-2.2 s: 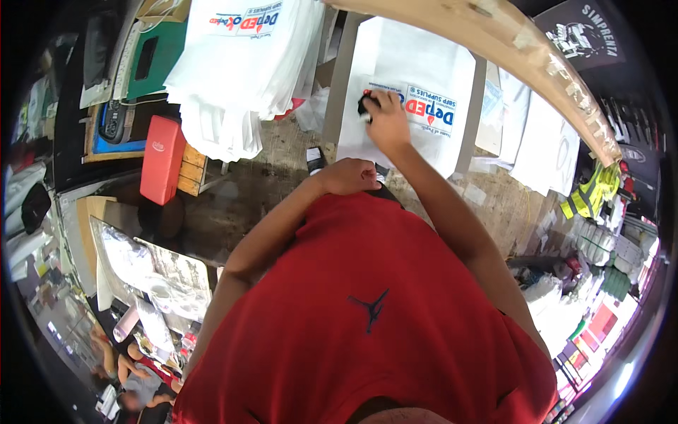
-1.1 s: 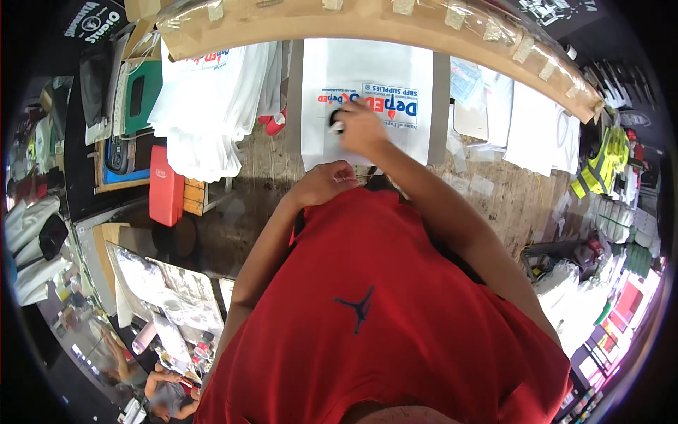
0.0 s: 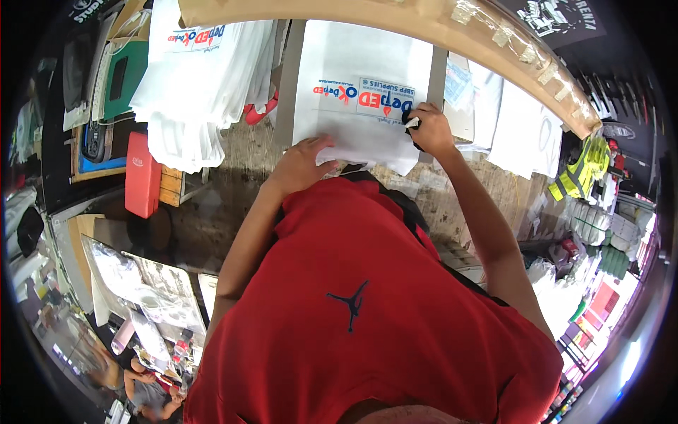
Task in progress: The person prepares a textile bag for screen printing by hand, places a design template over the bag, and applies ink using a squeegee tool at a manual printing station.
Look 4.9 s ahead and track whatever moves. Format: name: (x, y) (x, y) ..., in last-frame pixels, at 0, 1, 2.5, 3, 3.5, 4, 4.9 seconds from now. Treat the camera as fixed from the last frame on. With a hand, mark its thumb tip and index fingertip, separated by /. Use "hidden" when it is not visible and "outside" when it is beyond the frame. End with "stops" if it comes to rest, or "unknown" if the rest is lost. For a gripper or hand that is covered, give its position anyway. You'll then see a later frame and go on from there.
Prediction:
black cloth wad: (414, 127) (368, 123) (349, 72) (386, 67) (322, 60) (382, 97) (334, 92)
left hand: (333, 161)/(331, 142) (338, 164)/(333, 142) (336, 172)/(327, 162) (341, 164)/(326, 163) (351, 164)/(333, 156) (324, 153)/(311, 129) (324, 151)/(311, 126)
right hand: (410, 125)/(408, 117) (367, 109)/(367, 100) (340, 65)/(347, 56) (379, 70)/(385, 58) (318, 66)/(317, 53) (381, 104)/(381, 89) (346, 91)/(345, 80)

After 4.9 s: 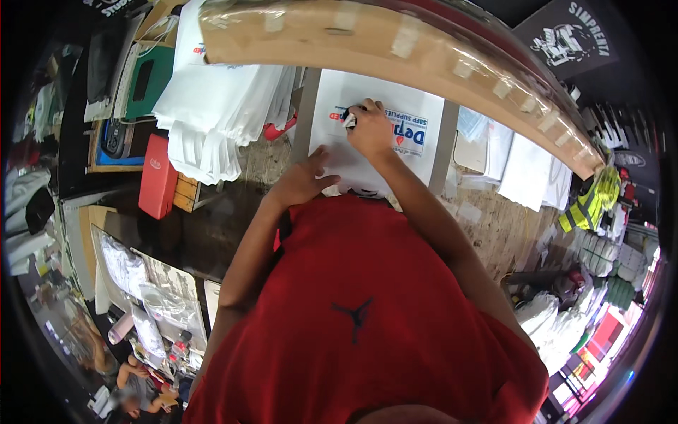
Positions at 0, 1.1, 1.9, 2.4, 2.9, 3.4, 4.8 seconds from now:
black cloth wad: (351, 119) (361, 129) (336, 115) (337, 106) (340, 101) (377, 127) (348, 108)
left hand: (337, 177)/(326, 151) (339, 178)/(327, 152) (343, 180)/(326, 151) (346, 176)/(328, 149) (349, 175)/(330, 146) (346, 177)/(332, 149) (329, 148)/(329, 128)
right hand: (362, 119)/(362, 107) (363, 131)/(361, 120) (343, 113)/(335, 104) (340, 108)/(335, 97) (343, 105)/(339, 94) (374, 130)/(375, 118) (338, 130)/(338, 120)

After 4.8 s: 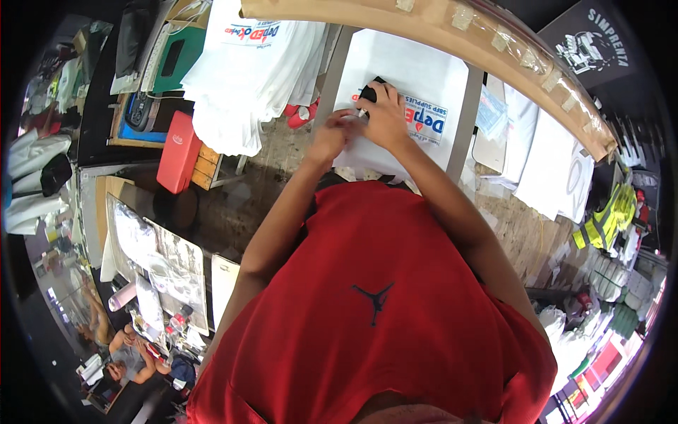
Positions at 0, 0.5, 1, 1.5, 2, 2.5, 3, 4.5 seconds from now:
black cloth wad: (372, 92) (408, 85) (446, 91) (475, 104) (490, 155) (487, 226) (496, 147) (505, 155)
white tote bag: (400, 104) (400, 104) (400, 104) (400, 104) (400, 104) (400, 104) (388, 110) (219, 48)
clear transfer film: (400, 112) (393, 100) (421, 106) (437, 111) (479, 124) hidden hidden hidden
left hand: (350, 128)/(351, 111) (352, 132)/(353, 116) (354, 134)/(355, 119) (354, 133)/(353, 120) (352, 131)/(353, 120) (328, 125)/(330, 117) (313, 162)/(314, 154) (168, 81)/(171, 78)
right hand: (360, 112)/(361, 102) (394, 94)/(401, 90) (431, 93)/(439, 89) (461, 98)/(468, 98) (499, 133)/(499, 140) (483, 211)/(486, 212) (501, 149)/(520, 145) (269, 77)/(274, 76)

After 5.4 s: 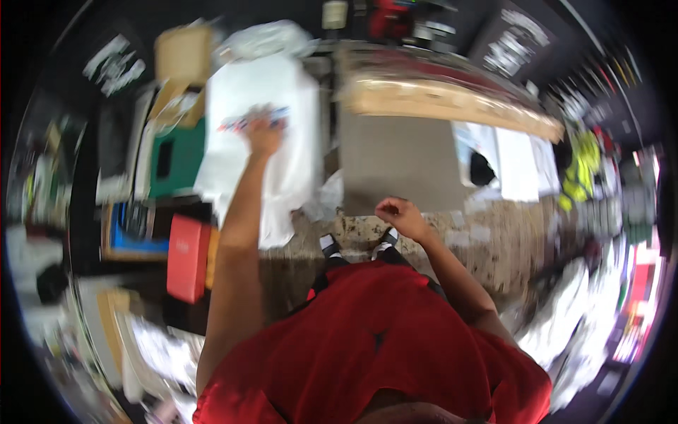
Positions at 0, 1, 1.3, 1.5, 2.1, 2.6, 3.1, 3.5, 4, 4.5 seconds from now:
white tote bag: (257, 127) (246, 138) stops
white tote bag: (518, 164) (522, 152) (518, 154) (525, 159) (535, 211) (449, 164) (398, 169) (401, 161) stops
left hand: (274, 123)/(263, 106) (306, 280)/(297, 276) (341, 295)/(336, 295) (353, 277)/(349, 277) (515, 199)/(511, 197) (416, 182)/(411, 178) (348, 184)/(343, 182) (351, 163)/(341, 165) stops
right hand: (377, 208)/(378, 204) (508, 184)/(518, 183) (500, 180)/(506, 182) (515, 178)/(513, 180) (501, 262)/(499, 252) (472, 229)/(461, 226) (438, 217)/(436, 223) (444, 190)/(449, 190) stops

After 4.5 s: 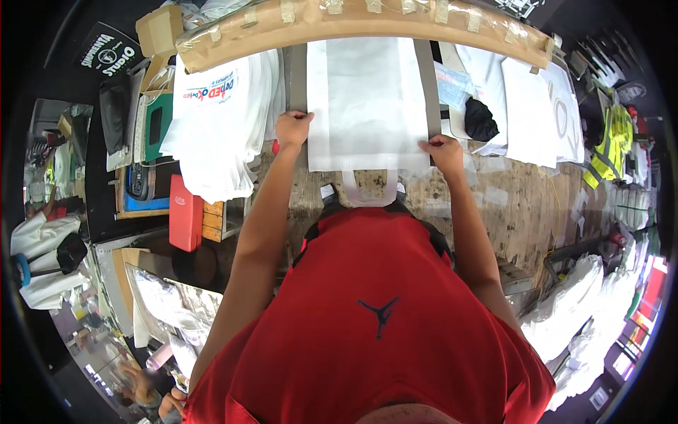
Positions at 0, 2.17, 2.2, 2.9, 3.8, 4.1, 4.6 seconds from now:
white tote bag: (368, 106) (397, 165) stops
clear transfer film: (453, 85) (453, 85) (453, 85) (453, 85) (445, 79) (444, 80) (475, 69)
red heat press platen with handle: (371, 15) (404, 100) (405, 101) (412, 75) (402, 70) (400, 74) (406, 82)
right hand: (421, 141)/(431, 143) (463, 144)/(462, 151) (467, 147)/(465, 153) (464, 95)/(467, 93) (447, 95)/(461, 82) (448, 92)/(461, 81) (490, 78)/(493, 82)

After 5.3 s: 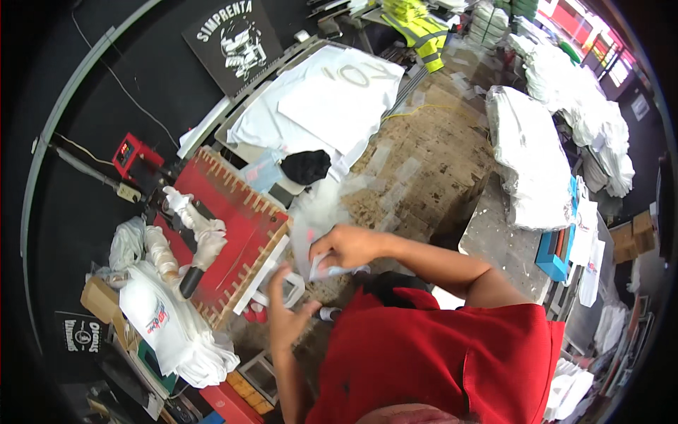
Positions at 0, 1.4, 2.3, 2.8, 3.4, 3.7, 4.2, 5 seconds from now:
clear transfer film: (316, 233) (306, 290) (286, 274) (222, 245) (218, 240) stops
left hand: (304, 292)/(290, 278) (299, 288)/(298, 277) (276, 302)/(273, 297) (198, 270)/(194, 266) (252, 249)/(229, 241) stops
right hand: (324, 261)/(316, 256) (398, 270)/(411, 282) (321, 246)/(314, 252) (245, 222)/(250, 224) (245, 215)/(251, 217) (246, 215)/(250, 212) (252, 242)/(242, 220) (247, 212)/(251, 197)

